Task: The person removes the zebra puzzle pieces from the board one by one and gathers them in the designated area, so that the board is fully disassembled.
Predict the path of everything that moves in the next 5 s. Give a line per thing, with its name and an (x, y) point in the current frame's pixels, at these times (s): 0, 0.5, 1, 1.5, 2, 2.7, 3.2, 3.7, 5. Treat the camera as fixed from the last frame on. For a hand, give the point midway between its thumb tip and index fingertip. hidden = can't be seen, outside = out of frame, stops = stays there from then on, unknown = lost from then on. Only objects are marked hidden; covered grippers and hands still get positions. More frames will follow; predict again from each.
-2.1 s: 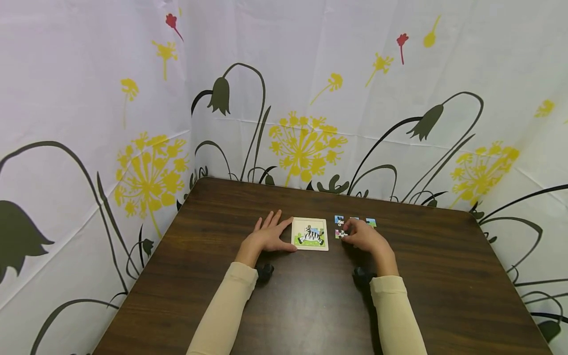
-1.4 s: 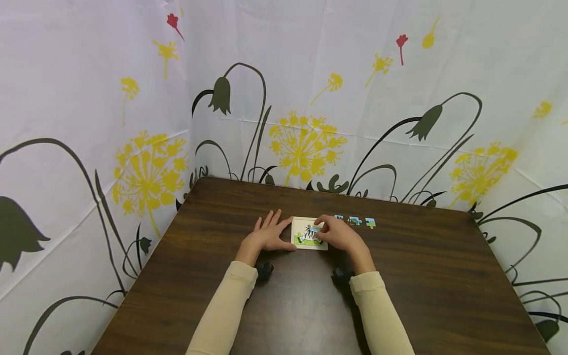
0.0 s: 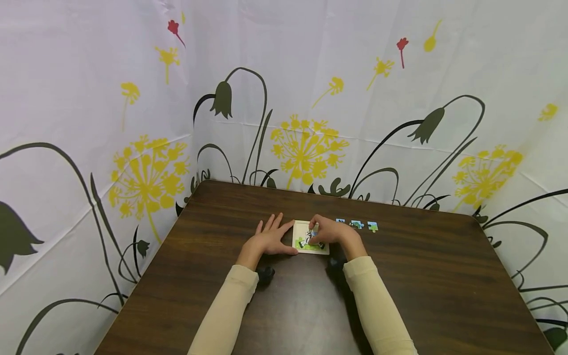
zebra puzzle piece with black and white stripes: (310, 236) (310, 236) (310, 237) (310, 236) (312, 236) (310, 235) (310, 235) (318, 235) (365, 239)
right hand: (298, 235) (298, 234) (298, 235) (299, 234) (299, 235) (299, 234) (298, 231) (311, 231) (355, 234)

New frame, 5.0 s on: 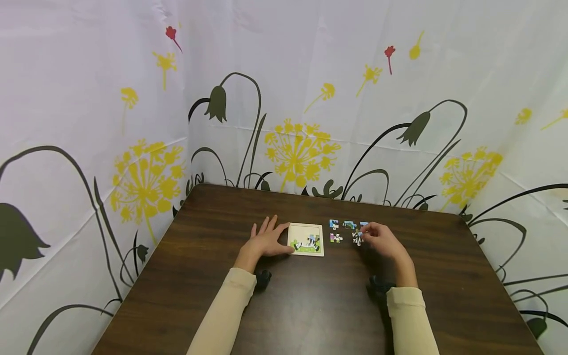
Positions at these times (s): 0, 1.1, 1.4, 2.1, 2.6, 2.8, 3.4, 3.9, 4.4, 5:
zebra puzzle edge piece with blue patch: (315, 239) (315, 239) (315, 239) (315, 239) (313, 239) (312, 239) (312, 238) (312, 238) (316, 235) (335, 237)
right hand: (348, 234) (340, 239) (340, 239) (314, 235) (299, 240) (299, 240) (300, 238) (299, 238) (303, 236) (323, 237)

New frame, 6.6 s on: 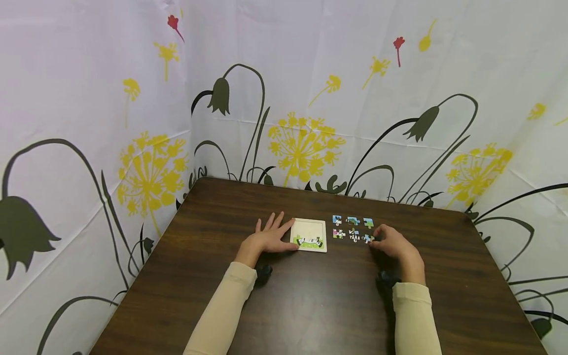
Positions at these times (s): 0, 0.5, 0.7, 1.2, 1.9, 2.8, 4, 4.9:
right hand: (361, 240) (361, 236) (361, 236) (361, 231) (301, 234) (285, 236) (286, 236) (289, 231)

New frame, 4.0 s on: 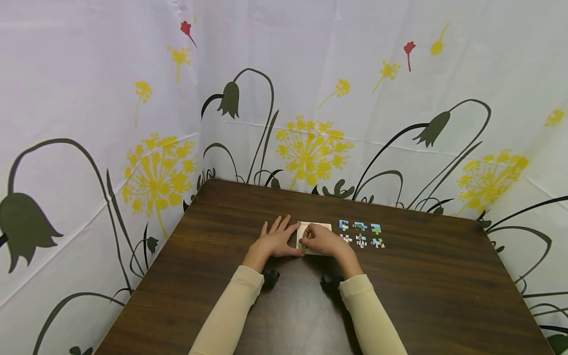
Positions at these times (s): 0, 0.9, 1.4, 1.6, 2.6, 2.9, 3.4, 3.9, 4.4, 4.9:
green grass corner puzzle piece: (304, 245) (309, 243) (328, 248) (337, 254) (344, 254) stops
right hand: (292, 239) (296, 234) (316, 240) (326, 244) (334, 254) (333, 252) (331, 246) (307, 242) (299, 244) (299, 245)

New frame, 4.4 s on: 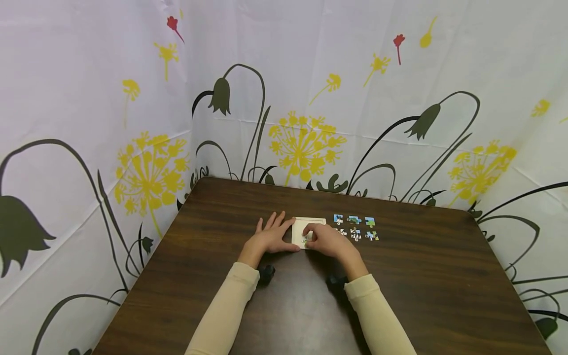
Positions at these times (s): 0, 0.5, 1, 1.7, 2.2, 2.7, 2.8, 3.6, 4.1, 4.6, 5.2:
puzzle edge piece with zebra legs and grass: (308, 241) (308, 241) (309, 241) (307, 240) (309, 239) (309, 237) (309, 236) (322, 233) (349, 243) (356, 250) (356, 249)
right hand: (294, 240) (294, 241) (295, 241) (295, 242) (295, 240) (295, 237) (295, 236) (306, 232) (334, 244) (344, 248) (349, 248)

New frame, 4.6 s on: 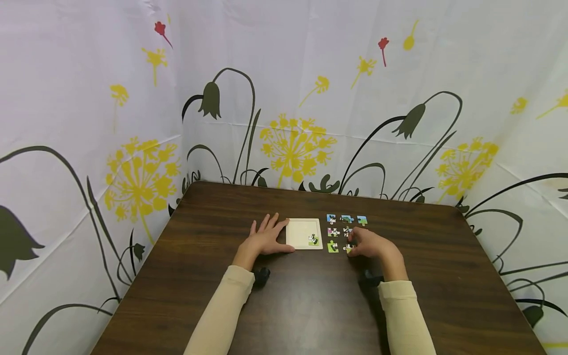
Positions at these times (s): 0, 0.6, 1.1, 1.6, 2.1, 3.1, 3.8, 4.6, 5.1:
corner puzzle piece with black marking and grass: (314, 240) (314, 240) (314, 240) (313, 240) (313, 239) (313, 239) (319, 239) (356, 241) (368, 250)
right hand: (337, 247) (342, 247) (337, 242) (304, 236) (300, 239) (304, 235) (309, 232) (347, 231) (359, 242)

